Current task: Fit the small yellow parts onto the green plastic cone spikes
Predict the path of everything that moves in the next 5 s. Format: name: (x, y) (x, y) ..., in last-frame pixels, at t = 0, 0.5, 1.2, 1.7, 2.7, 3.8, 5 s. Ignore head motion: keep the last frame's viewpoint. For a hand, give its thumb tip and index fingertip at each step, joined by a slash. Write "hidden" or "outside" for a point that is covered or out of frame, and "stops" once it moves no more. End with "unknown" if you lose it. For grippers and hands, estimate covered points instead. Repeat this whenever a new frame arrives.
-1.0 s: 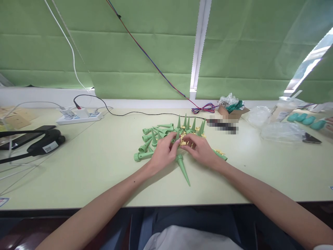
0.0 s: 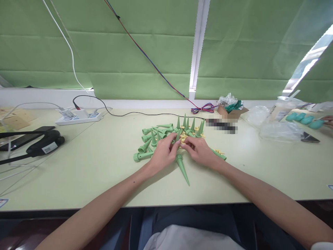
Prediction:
left hand: (179, 141)/(180, 142) (179, 141)/(179, 142) (179, 141)/(179, 142) (180, 142)/(180, 141) (180, 142)/(182, 140) (180, 147)/(179, 148) (178, 150)/(180, 150)

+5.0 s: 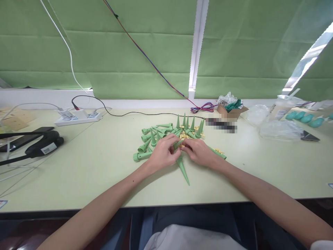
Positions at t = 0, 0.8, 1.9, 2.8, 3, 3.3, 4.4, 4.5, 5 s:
left hand: (178, 150)/(180, 150) (179, 148)/(183, 143) (178, 148)/(184, 142) (179, 148)/(185, 141) (179, 149)/(185, 138) (180, 149)/(185, 138) (180, 138)/(181, 144) (180, 138)/(180, 146) (180, 139)/(177, 148)

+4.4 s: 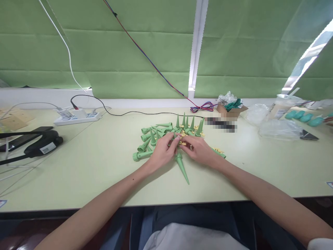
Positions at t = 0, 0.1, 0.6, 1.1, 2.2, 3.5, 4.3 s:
left hand: (180, 137)/(180, 144) (180, 138)/(179, 145) (180, 139)/(177, 147) (180, 139)/(178, 147) (178, 138)/(173, 146) (178, 143)/(174, 146) (180, 137)/(177, 136)
right hand: (182, 146)/(182, 147) (182, 146)/(182, 149) (182, 147)/(183, 151) (183, 146)/(185, 151) (182, 141)/(182, 142) (189, 144)/(180, 142) (184, 141)/(182, 144)

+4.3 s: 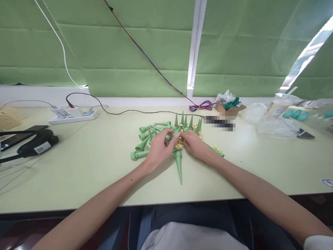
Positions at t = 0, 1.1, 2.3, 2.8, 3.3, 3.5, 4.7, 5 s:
left hand: (178, 136)/(175, 135) (178, 136)/(175, 135) (178, 137)/(176, 136) (179, 136)/(176, 137) (177, 137)/(174, 133) (178, 138)/(176, 142) (179, 139)/(178, 146) (180, 140)/(179, 147)
right hand: (182, 140)/(180, 143) (182, 141)/(180, 141) (179, 140)/(179, 144) (183, 135)/(182, 138) (188, 133)/(185, 134) (184, 136)/(181, 135) (182, 142)/(179, 143) (182, 143)/(179, 144)

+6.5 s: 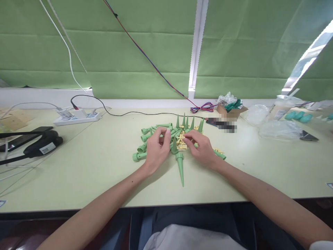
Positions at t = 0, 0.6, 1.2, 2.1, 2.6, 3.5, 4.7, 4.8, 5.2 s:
green plastic cone spike: (174, 145) (174, 144) (175, 143) (178, 143) (177, 140) (183, 139) (207, 127) stops
left hand: (171, 132)/(170, 138) (180, 141)/(177, 141) (180, 147)/(179, 148) (181, 147)/(179, 148) (180, 144)/(181, 144) (182, 146)/(183, 137) (188, 156)/(187, 155) (188, 156)/(187, 154) (187, 155)/(187, 152)
right hand: (185, 138)/(183, 141) (187, 135)/(185, 137) (186, 136)/(186, 137) (191, 139)/(190, 141) (184, 140)/(186, 147) (182, 141)/(186, 146) (204, 126)/(206, 129) (204, 126)/(206, 129) (204, 123)/(206, 126)

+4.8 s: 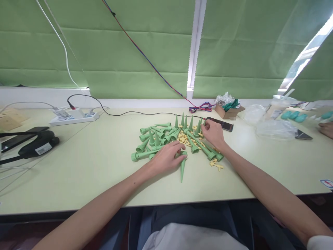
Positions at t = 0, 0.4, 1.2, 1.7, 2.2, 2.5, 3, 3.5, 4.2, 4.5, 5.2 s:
green plastic cone spike: (183, 165) (182, 165) (182, 164) (184, 155) (183, 141) (185, 137) (183, 139) (181, 141) (172, 135) (173, 133) (174, 136)
left hand: (186, 155)/(185, 154) (185, 154)/(186, 151) (185, 153)/(184, 157) (180, 144)/(182, 145) (175, 131)/(173, 139) (177, 132)/(173, 142) (184, 146)/(184, 142) (182, 148)/(181, 148) (176, 140)/(174, 139) (176, 138)/(173, 139) (177, 140)/(174, 142)
right hand: (202, 125)/(204, 129) (202, 123)/(204, 126) (188, 137)/(188, 138) (189, 136)/(187, 138) (182, 141)/(180, 137) (185, 139)/(182, 138) (184, 137)/(192, 145) (180, 143)/(189, 148) (183, 142)/(184, 142) (182, 148)/(183, 145) (183, 144)/(183, 148)

